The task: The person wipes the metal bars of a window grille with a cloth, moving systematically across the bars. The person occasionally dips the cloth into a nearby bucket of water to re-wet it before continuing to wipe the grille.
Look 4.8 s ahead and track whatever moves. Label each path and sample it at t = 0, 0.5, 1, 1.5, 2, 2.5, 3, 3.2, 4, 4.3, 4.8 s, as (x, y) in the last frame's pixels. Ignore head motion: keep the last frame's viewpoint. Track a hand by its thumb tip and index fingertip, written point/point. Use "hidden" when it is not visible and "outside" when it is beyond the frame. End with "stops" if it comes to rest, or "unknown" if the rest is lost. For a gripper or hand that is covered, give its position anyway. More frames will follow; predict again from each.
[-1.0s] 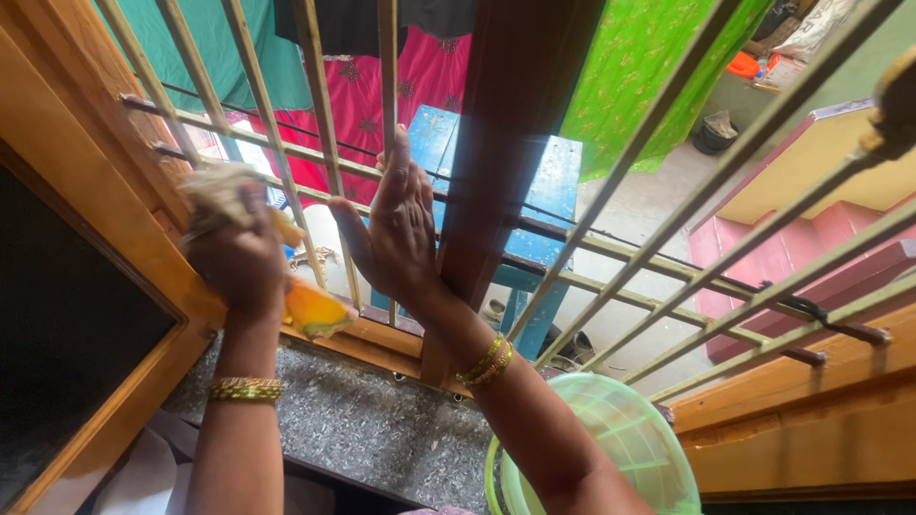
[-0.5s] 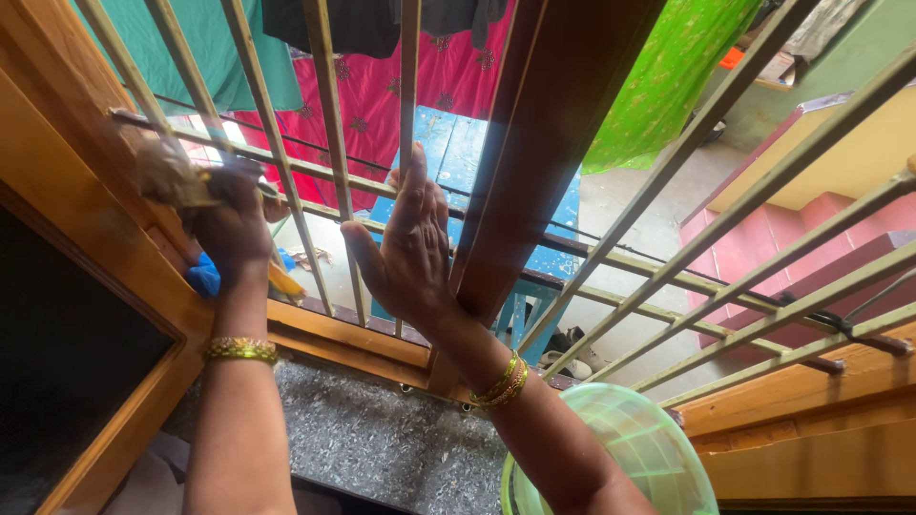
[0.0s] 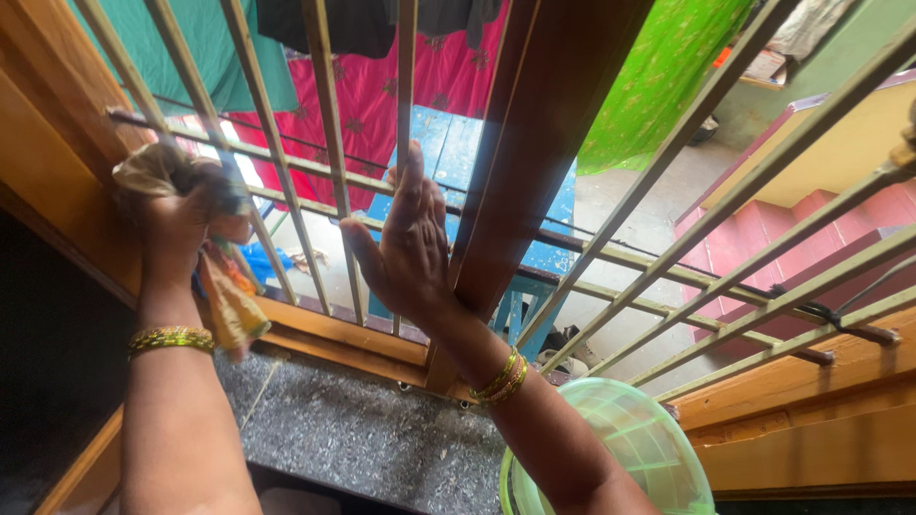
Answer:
beige and orange cloth: (175, 179) (172, 168) (166, 195) (215, 161) (217, 162) (220, 166) (217, 185) (262, 204) (290, 244) (303, 277) (307, 291)
left hand: (228, 165)/(207, 177) (207, 157)/(202, 162) (199, 182)/(177, 175) (260, 145)/(267, 151) (261, 168)/(225, 156) (264, 178)/(226, 176) (304, 167)/(286, 155) (333, 188)/(283, 171) (339, 246)/(291, 224) (344, 271)/(301, 258) (345, 304)/(318, 292)

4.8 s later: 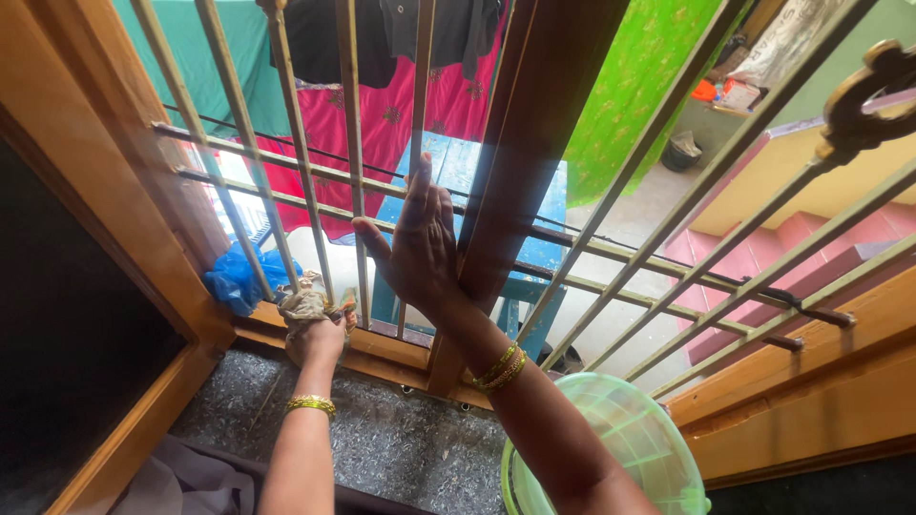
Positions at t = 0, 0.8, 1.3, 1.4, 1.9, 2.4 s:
beige and orange cloth: (308, 305) (333, 253) (328, 276) (329, 280) (333, 322) (319, 326)
left hand: (344, 316)/(318, 305) (375, 240)/(321, 224) (380, 280)/(310, 248) (382, 286)/(313, 253) (369, 326)/(334, 293) (323, 331)/(317, 316)

